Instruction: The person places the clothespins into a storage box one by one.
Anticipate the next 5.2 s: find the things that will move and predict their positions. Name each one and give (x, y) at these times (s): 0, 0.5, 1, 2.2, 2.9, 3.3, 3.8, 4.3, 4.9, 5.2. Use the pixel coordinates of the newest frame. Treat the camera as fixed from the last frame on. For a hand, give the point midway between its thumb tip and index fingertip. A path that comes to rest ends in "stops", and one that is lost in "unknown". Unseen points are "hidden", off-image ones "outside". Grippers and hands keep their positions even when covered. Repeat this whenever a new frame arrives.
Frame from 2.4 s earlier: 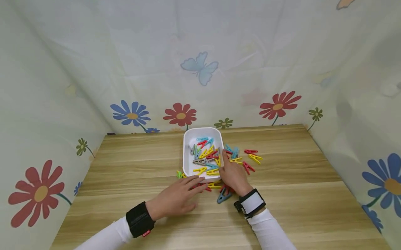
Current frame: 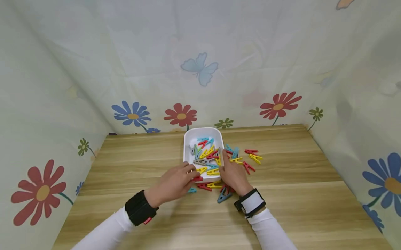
red clothespin: (198, 178) (202, 143) (204, 148) stops
green clothespin: (176, 180) (176, 180) (176, 180) (176, 180) (175, 190) (171, 161) (194, 134) (194, 147) stops
left hand: (201, 179) (204, 142) (209, 136) (179, 173) (179, 187) (175, 162) (197, 137) (203, 133) (199, 156) (197, 186)

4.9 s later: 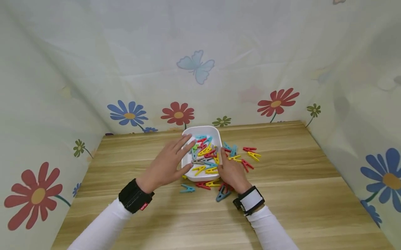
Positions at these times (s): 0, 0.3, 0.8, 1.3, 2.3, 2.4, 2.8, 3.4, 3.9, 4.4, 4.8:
light blue clothespin: (187, 188) (187, 188) (187, 188) (187, 196) (198, 140) (200, 137) (208, 141) stops
yellow clothespin: (184, 176) (184, 176) (184, 176) (184, 176) (184, 176) (184, 176) (184, 176) (184, 176) (184, 176) (183, 176) (177, 184)
left hand: (197, 155) (196, 185) (193, 193) (192, 195) (202, 142) (204, 140) (206, 137) (193, 141) (179, 160) (185, 176) (181, 181)

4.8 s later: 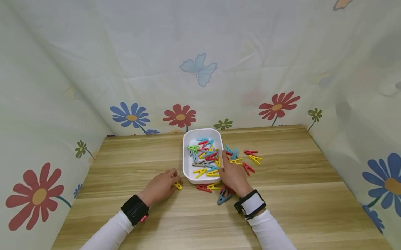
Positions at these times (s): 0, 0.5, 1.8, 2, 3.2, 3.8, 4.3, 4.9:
yellow clothespin: (178, 185) (167, 162) (198, 161) stops
left hand: (182, 183) (173, 162) (195, 143) (191, 146) (189, 157) stops
right hand: (224, 158) (225, 158) (224, 157) (225, 157) (233, 149) (261, 153) (261, 160) (258, 159)

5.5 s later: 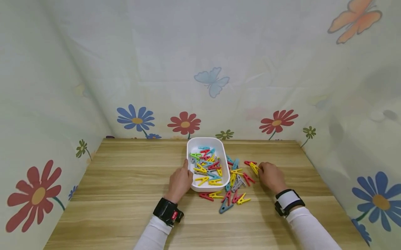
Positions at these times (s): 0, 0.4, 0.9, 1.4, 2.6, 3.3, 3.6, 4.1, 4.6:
yellow clothespin: (254, 168) (241, 156) (219, 163) (214, 174) stops
red clothespin: (249, 163) (249, 163) (249, 163) (249, 163) (250, 165) (244, 156) (230, 155) (212, 167) (202, 179)
right hand: (260, 168) (247, 158) (227, 164) (224, 165) (251, 167) (246, 157) (232, 155) (213, 167) (213, 164)

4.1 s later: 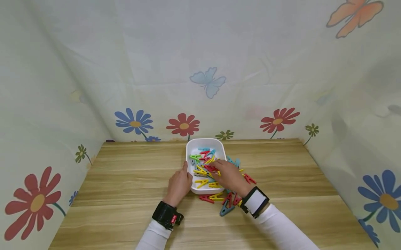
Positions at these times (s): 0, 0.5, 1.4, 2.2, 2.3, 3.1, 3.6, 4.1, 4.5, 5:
red clothespin: (212, 169) (200, 184) stops
red clothespin: (249, 179) (249, 179) (246, 178) (248, 184) (248, 184) (240, 163) (218, 170) (208, 183) stops
right hand: (213, 169) (213, 165) (243, 182) (250, 184) (251, 185) (240, 163) (218, 170) (212, 174) (227, 171) (241, 185)

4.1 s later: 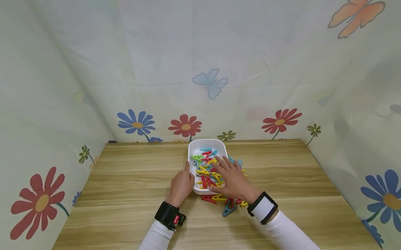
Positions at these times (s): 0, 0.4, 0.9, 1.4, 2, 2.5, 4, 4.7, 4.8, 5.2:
gray clothespin: (242, 184) (242, 184) (242, 184) (242, 184) (242, 189) (244, 179) (214, 168) hidden hidden hidden
right hand: (214, 175) (229, 172) (243, 185) (244, 190) (246, 191) (248, 181) (218, 161) (242, 172) (243, 176) (249, 189)

